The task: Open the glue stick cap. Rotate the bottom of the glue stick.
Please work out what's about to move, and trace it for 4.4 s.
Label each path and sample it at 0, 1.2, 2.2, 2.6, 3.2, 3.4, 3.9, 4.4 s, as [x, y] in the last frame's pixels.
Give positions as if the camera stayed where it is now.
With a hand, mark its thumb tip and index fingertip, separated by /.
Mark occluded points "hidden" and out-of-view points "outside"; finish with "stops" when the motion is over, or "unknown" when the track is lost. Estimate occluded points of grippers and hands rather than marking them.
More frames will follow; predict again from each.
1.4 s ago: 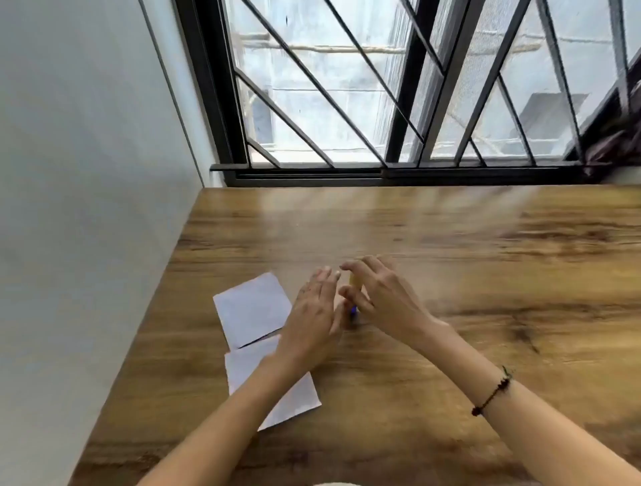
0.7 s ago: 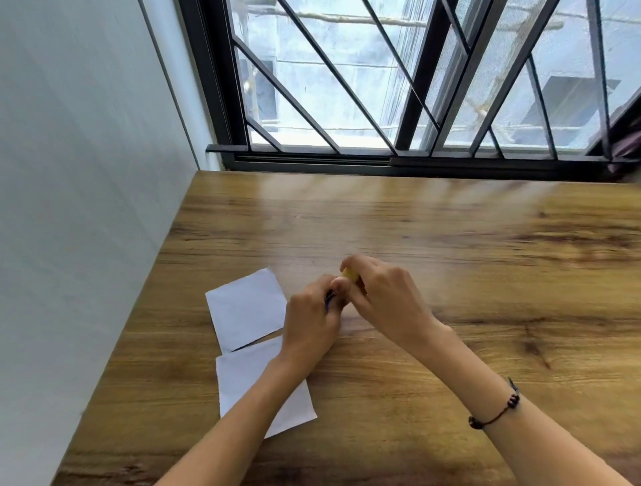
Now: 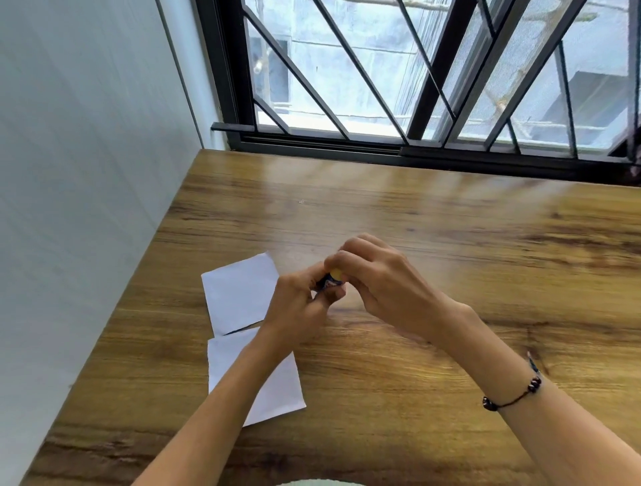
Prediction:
blue glue stick: [327, 282] [318, 264] [331, 262] stops
yellow glue stick cap: [338, 273] hidden [355, 286] stops
left hand: [343, 284]/[351, 277] [322, 252]/[328, 247] [338, 263]/[345, 252] stops
right hand: [345, 271]/[330, 269] [320, 297]/[336, 279] [338, 279]/[325, 284] [331, 284]/[320, 269] [334, 283]/[320, 269] [348, 276]/[326, 284] [343, 275]/[321, 274] [336, 284]/[320, 273]

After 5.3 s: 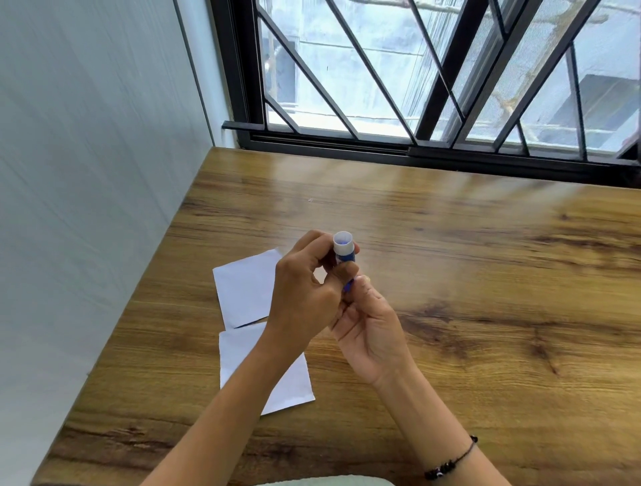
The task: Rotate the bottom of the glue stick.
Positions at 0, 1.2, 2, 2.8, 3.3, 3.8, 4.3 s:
right hand: [353, 275]/[334, 268] [355, 274]/[334, 279] [353, 271]/[327, 292] [339, 286]/[323, 271] [352, 276]/[317, 278] [361, 274]/[332, 294] [350, 281]/[329, 284]

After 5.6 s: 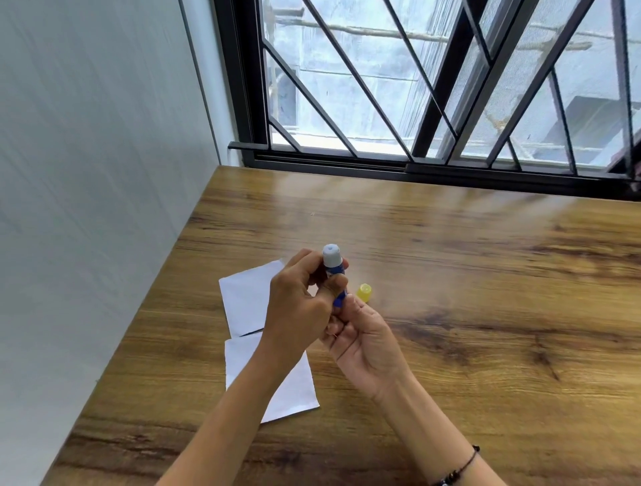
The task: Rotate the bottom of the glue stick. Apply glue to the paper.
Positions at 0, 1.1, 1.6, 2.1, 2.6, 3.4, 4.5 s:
blue glue stick: [335, 275] [297, 242] [282, 242] [282, 244] [286, 255] [293, 278] [313, 276]
left hand: [342, 277]/[349, 265] [283, 296]/[280, 267] [282, 295]/[274, 264] [286, 298]/[274, 261] [286, 298]/[274, 264] [286, 299]/[274, 268] [289, 298]/[254, 268]
right hand: [342, 294]/[328, 292] [288, 245]/[296, 242] [274, 246]/[282, 238] [276, 251]/[282, 240] [280, 262]/[283, 253] [288, 285]/[294, 273] [306, 279]/[311, 272]

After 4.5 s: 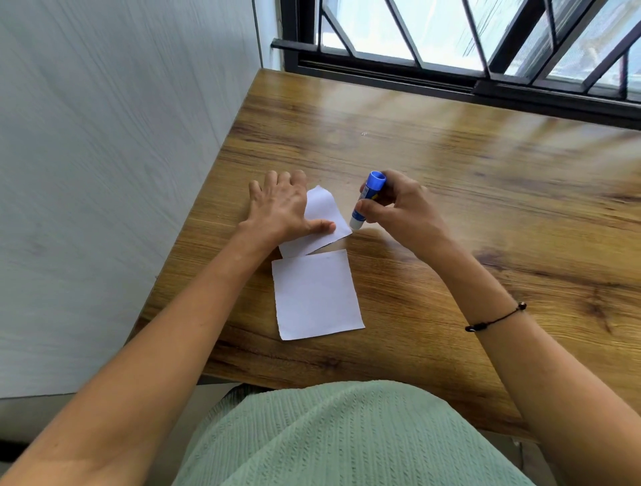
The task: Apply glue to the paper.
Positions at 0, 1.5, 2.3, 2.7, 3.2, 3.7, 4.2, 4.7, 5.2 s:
blue glue stick: [367, 199] [354, 160] [357, 175] [361, 194] [368, 214] [382, 206] [383, 195] [352, 159] [339, 158]
white paper square: [309, 221] [328, 213] [328, 213] [328, 213] [324, 214] [327, 218] [312, 214] [317, 216] [318, 216]
left hand: [335, 222]/[300, 188] [345, 219]/[340, 195] [346, 219]/[338, 198] [344, 218]/[337, 198] [346, 222]/[338, 196] [345, 233]/[330, 206] [341, 201]/[319, 210] [332, 204]/[323, 193] [337, 213]/[325, 196]
right hand: [359, 203]/[364, 195] [348, 161]/[356, 153] [351, 181]/[358, 171] [353, 200]/[361, 187] [360, 217]/[367, 206] [371, 207]/[382, 202] [374, 196]/[382, 188] [345, 162]/[353, 154] [332, 164]/[339, 153]

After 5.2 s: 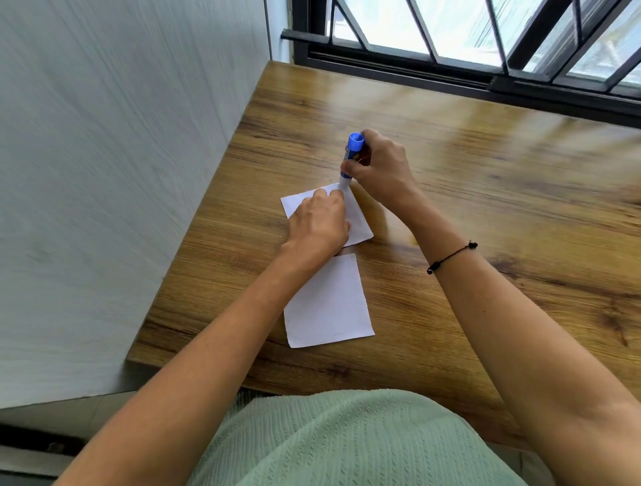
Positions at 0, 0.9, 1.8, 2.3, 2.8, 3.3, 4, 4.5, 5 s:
blue glue stick: [351, 158] [368, 202] [393, 194] [374, 168] [374, 179] [384, 220] [407, 165] [412, 178] [413, 182]
white paper square: [327, 217] [327, 217] [344, 229] [343, 228] [343, 228] [343, 228] [340, 211] stops
left hand: [347, 215]/[335, 196] [347, 216]/[332, 200] [342, 196]/[323, 205] [357, 216]/[349, 199] [359, 212]/[350, 197] [358, 216]/[348, 199] [358, 199]/[345, 185] [353, 204]/[342, 191] [351, 205]/[342, 192]
right hand: [343, 164]/[351, 153] [363, 209]/[369, 197] [383, 196]/[393, 186] [365, 171]/[377, 162] [366, 185]/[374, 174] [378, 226]/[385, 213] [404, 178]/[420, 181] [407, 191]/[411, 177] [416, 175]/[437, 143]

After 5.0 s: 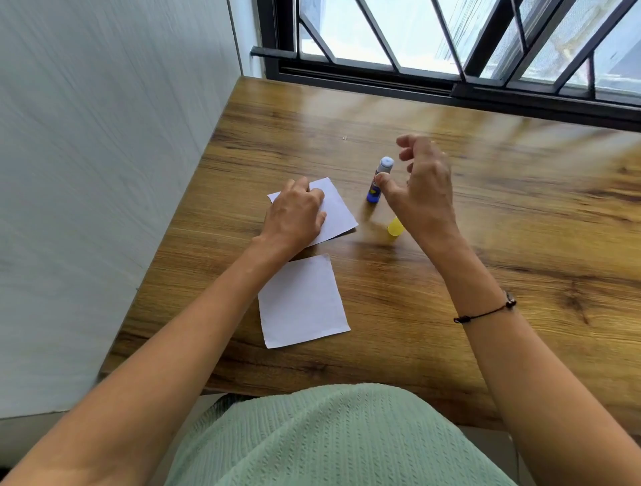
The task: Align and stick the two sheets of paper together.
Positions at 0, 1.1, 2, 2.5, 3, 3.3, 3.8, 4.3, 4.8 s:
white paper square: [314, 213] [303, 248] [309, 266] [309, 266] hidden hidden hidden hidden hidden
white paper square: [301, 302] [372, 256] [308, 265] stops
left hand: [323, 208]/[315, 196] [316, 246]/[316, 225] [257, 270]/[258, 242] [264, 275]/[260, 245] [264, 276]/[260, 244] [268, 270]/[258, 254] [286, 289]/[261, 259] [267, 284]/[260, 246] [267, 282]/[268, 238]
right hand: [380, 174]/[397, 144] [399, 211]/[394, 209] [328, 220]/[325, 222] [323, 222]/[321, 223] [321, 222]/[317, 224] [322, 221]/[319, 221] [332, 222]/[330, 214] [275, 277]/[264, 238] [266, 272]/[283, 229]

